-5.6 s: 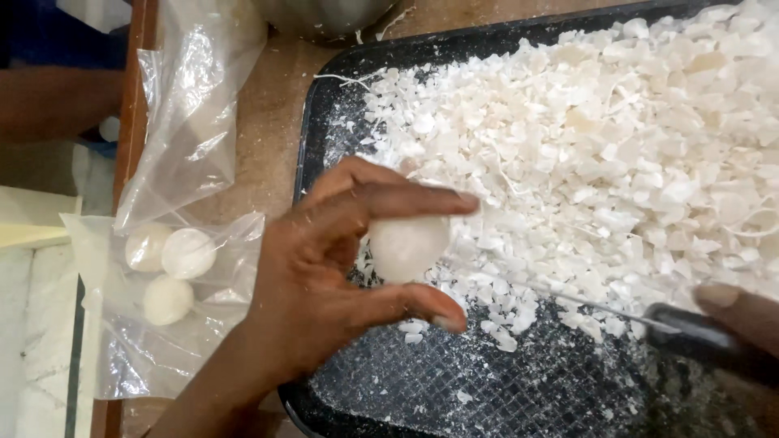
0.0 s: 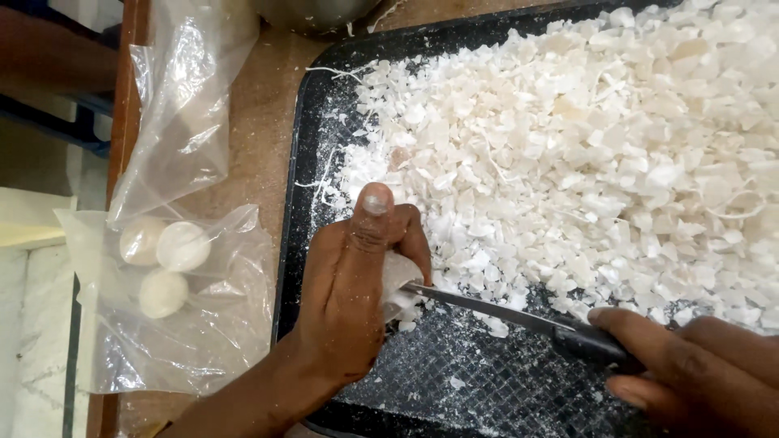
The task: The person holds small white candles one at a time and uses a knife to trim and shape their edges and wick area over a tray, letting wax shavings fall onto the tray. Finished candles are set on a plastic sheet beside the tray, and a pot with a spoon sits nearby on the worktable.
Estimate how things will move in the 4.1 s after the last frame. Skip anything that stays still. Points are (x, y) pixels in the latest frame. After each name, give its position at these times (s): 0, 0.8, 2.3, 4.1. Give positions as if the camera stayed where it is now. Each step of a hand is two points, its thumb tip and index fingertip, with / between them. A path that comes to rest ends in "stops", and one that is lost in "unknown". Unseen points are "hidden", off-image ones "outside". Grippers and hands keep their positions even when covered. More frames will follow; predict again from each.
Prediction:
small translucent white candle: (399, 283) (359, 272) (367, 250) (363, 277)
black-handled knife: (536, 324) (504, 355) (518, 326) (615, 225)
left hand: (366, 191)/(414, 292) (274, 229)/(386, 240) (286, 192)/(384, 223) (415, 272)/(406, 240)
right hand: (616, 381)/(592, 322) (613, 371)/(595, 404) (606, 366)/(583, 373) (702, 301)/(684, 232)

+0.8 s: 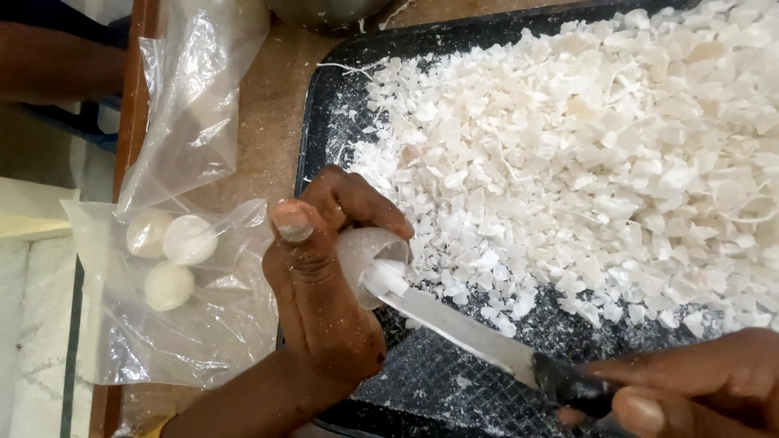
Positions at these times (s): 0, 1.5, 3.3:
small translucent white candle: (370, 264) (378, 243) (370, 270)
black-handled knife: (505, 353) (520, 323) (617, 225)
left hand: (289, 216)/(394, 233) (300, 181)/(393, 216) (423, 266)/(414, 234)
right hand: (615, 369)/(595, 402) (608, 364)/(584, 371) (702, 301)/(686, 232)

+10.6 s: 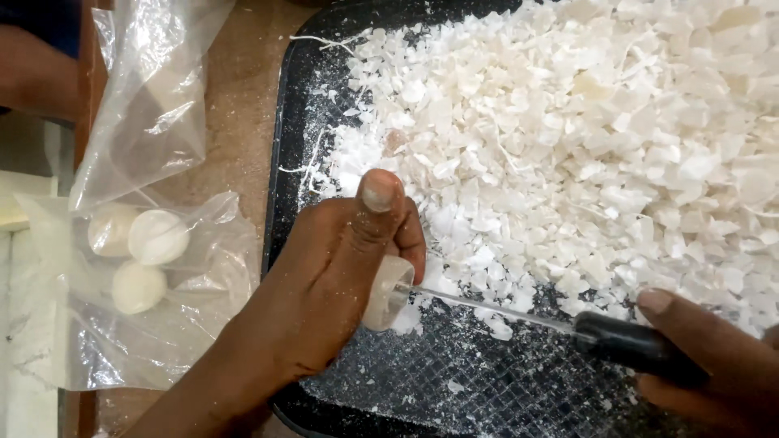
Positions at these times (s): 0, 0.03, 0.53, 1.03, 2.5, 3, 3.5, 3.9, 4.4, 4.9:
small translucent white candle: (387, 292) (388, 291) (389, 285) (375, 277) hidden (440, 224) (438, 226) (467, 277) (445, 278) (422, 269)
black-handled knife: (550, 325) (551, 325) (559, 310) (516, 343) hidden (694, 166) (652, 194) (710, 185) (675, 208) (612, 225)
left hand: (353, 178)/(402, 280) (363, 178)/(405, 283) (357, 170)/(423, 260) (296, 222)/(370, 225) (458, 215)/(471, 281) (582, 184)/(456, 265) (482, 79)/(450, 206) (517, 166)/(447, 266) (425, 182)/(425, 303) (362, 175)/(445, 273)
right hand: (648, 370)/(622, 298) (651, 362)/(622, 282) (573, 273)/(581, 238) (633, 365)/(612, 358) unknown

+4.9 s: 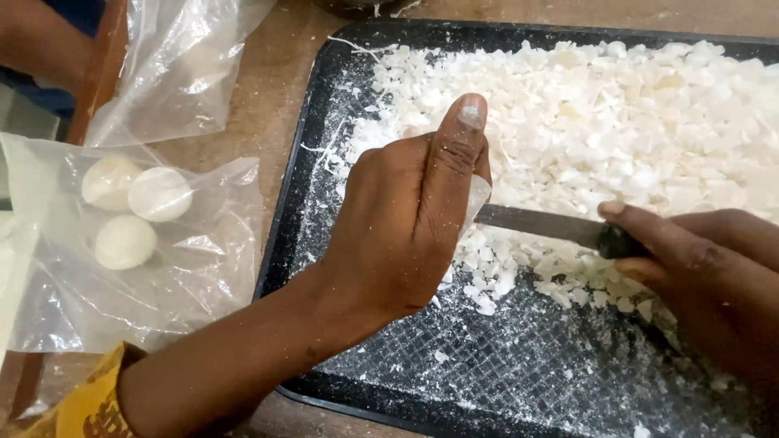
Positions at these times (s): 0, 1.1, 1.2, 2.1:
small translucent white candle: (476, 198) (443, 184) (444, 183) (449, 103)
black-handled knife: (572, 229) (622, 220) (630, 224) (702, 157)
left hand: (469, 106)/(477, 217) (415, 77)/(479, 179) (413, 72)/(479, 173) (511, 140)/(471, 64)
right hand: (619, 253)/(614, 225) (675, 254)/(666, 207) (680, 252)/(676, 204) (683, 251)/(689, 187)

